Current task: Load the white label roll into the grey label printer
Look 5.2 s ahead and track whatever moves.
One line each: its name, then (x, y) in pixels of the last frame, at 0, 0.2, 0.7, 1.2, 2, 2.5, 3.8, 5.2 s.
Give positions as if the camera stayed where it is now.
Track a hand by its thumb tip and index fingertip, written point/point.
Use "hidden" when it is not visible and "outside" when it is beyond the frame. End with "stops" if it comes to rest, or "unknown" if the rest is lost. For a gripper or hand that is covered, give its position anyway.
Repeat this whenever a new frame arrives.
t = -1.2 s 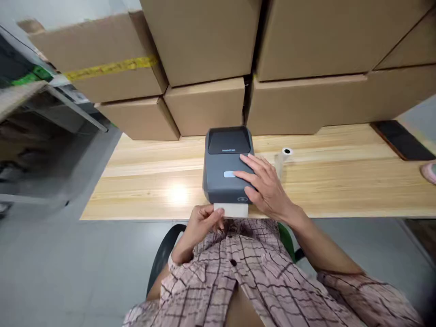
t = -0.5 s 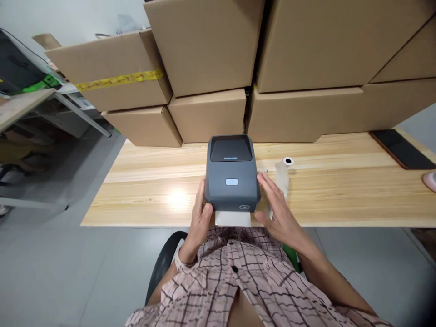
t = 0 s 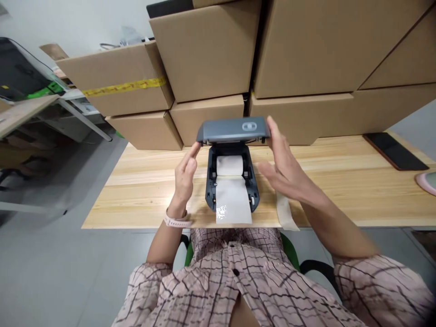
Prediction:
grey label printer with hinged lid: (232, 163) (231, 149) (229, 145) (229, 145) (229, 145) (229, 145) (229, 145) (232, 167)
large white label roll: (230, 165) (230, 165) (228, 164) (260, 148) stops
small white paper roll: (284, 165) (284, 165) (284, 165) (284, 165) (284, 165) (250, 163) (227, 172) (227, 172)
left hand: (193, 159)/(199, 142) (209, 155)/(205, 141) (215, 172)/(216, 157) (215, 174)/(220, 158) (215, 173)/(220, 157) (215, 174)/(219, 159) (220, 170)/(217, 156) (195, 150)/(204, 151)
right hand: (257, 167)/(267, 116) (245, 113)/(261, 70) (221, 170)/(210, 145) (263, 167)/(237, 123) (284, 147)/(281, 130) (251, 172)/(241, 160) (230, 222)/(224, 199) (279, 145)/(242, 132)

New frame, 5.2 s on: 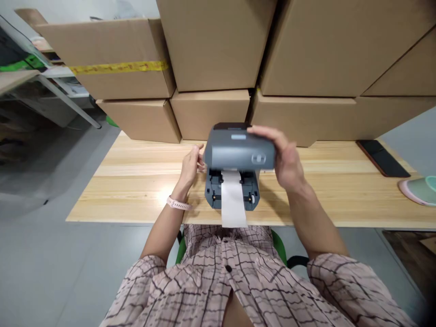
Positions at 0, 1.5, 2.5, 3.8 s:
grey label printer with hinged lid: (235, 163) (235, 170) (234, 152) (232, 140)
left hand: (196, 143)/(204, 145) (231, 220)/(215, 232) (223, 166)/(214, 144) (217, 169)/(206, 143)
right hand: (291, 143)/(251, 127) (246, 191)/(236, 178) (273, 108)/(275, 55) (229, 168)/(224, 169)

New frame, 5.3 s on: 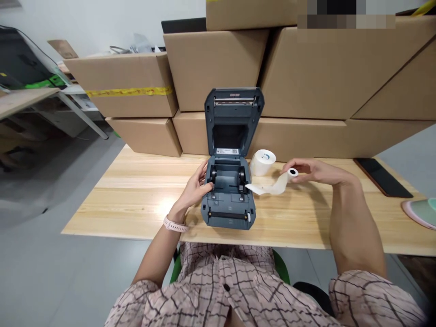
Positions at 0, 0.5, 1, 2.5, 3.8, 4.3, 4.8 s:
grey label printer with hinged lid: (229, 157) (229, 157) (229, 157) (229, 157) (229, 157) (228, 186) (229, 187)
large white label roll: (263, 163) (263, 163) (263, 163) (227, 180) stops
small white paper roll: (292, 174) (288, 196) (274, 186) stops
left hand: (215, 184)/(208, 159) (215, 184)/(210, 159) (215, 183)/(208, 159) (212, 185)/(209, 157) (211, 181)/(207, 163) (200, 189)/(196, 168) (212, 201)/(206, 179)
right hand: (291, 180)/(285, 175) (300, 210)/(291, 205) (280, 185)/(273, 173) (220, 193)/(220, 178) (289, 88)/(274, 81) (252, 212)/(234, 195) (247, 217)/(235, 204)

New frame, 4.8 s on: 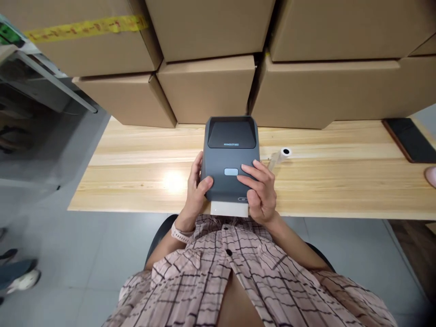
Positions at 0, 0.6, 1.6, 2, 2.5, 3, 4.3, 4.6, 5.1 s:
grey label printer with hinged lid: (231, 159) (230, 164) (230, 164) (230, 161) (231, 161) (232, 136) (231, 123) stops
large white label roll: (229, 149) (229, 149) (229, 149) (229, 149) (229, 149) (229, 149) (242, 143) (305, 106) (269, 129)
left hand: (211, 175)/(204, 152) (217, 203)/(216, 220) (194, 147)/(197, 150) (202, 186)/(197, 163) (193, 190)/(198, 164) (202, 131)/(201, 118) (209, 159)/(215, 139) stops
right hand: (251, 190)/(237, 178) (251, 190)/(238, 180) (249, 194)/(251, 168) (245, 189)/(260, 157) (262, 199)/(261, 162) (274, 82)/(290, 21) (250, 159)/(220, 115) (298, 124)/(302, 65) (271, 135)/(271, 105)

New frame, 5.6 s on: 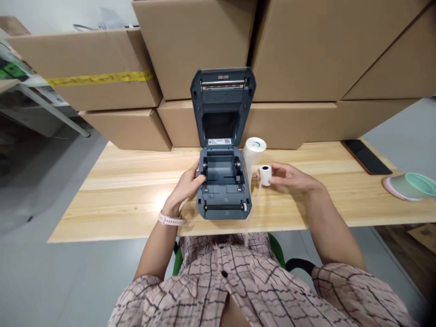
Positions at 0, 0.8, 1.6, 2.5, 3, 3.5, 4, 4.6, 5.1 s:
grey label printer with hinged lid: (222, 147) (222, 147) (222, 147) (222, 147) (222, 147) (223, 148) (223, 179) stops
small white paper roll: (266, 175) (220, 178) stops
left hand: (204, 179)/(209, 160) (204, 179)/(208, 162) (209, 177)/(207, 160) (211, 176)/(207, 159) (207, 168)/(208, 160) (196, 158)/(205, 162) (211, 199)/(194, 173) (192, 215)/(194, 217) (224, 230)/(213, 244)
right hand: (267, 182)/(258, 175) (220, 189)/(212, 187) (231, 215)/(218, 215) (235, 216)/(223, 215) (233, 229)/(223, 219) (278, 62)/(232, 71) (240, 199)/(226, 192) (242, 199)/(225, 193) (235, 203)/(225, 197)

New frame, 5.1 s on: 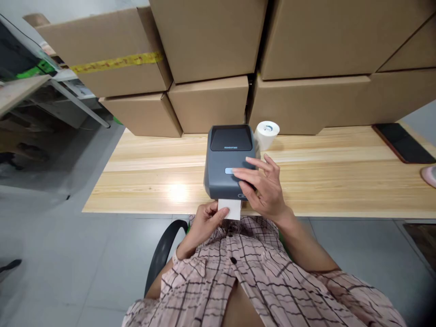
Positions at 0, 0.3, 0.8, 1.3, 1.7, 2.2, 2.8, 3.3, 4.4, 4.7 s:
grey label printer with hinged lid: (231, 162) (231, 162) (230, 155) (231, 132) stops
large white label roll: (266, 135) (266, 135) (266, 135) (266, 135) (266, 135) (266, 135) (266, 135) (266, 135) (230, 148) (230, 150)
small white paper roll: (229, 161) (229, 161) (229, 161) (229, 161) (230, 160) (229, 163) (295, 153) (275, 155) stops
left hand: (230, 208)/(220, 222) (205, 198)/(209, 214) (200, 145)/(201, 146) (221, 158)/(212, 138) (217, 161)/(214, 136) (215, 161)/(213, 136) stops
right hand: (241, 182)/(232, 176) (233, 187)/(229, 175) (256, 144)/(252, 97) (242, 101)/(231, 94) (229, 157)/(225, 160) (227, 166)/(214, 161) (293, 159)/(288, 151) (275, 141)/(273, 120) (222, 163)/(220, 146) (221, 164)/(219, 148)

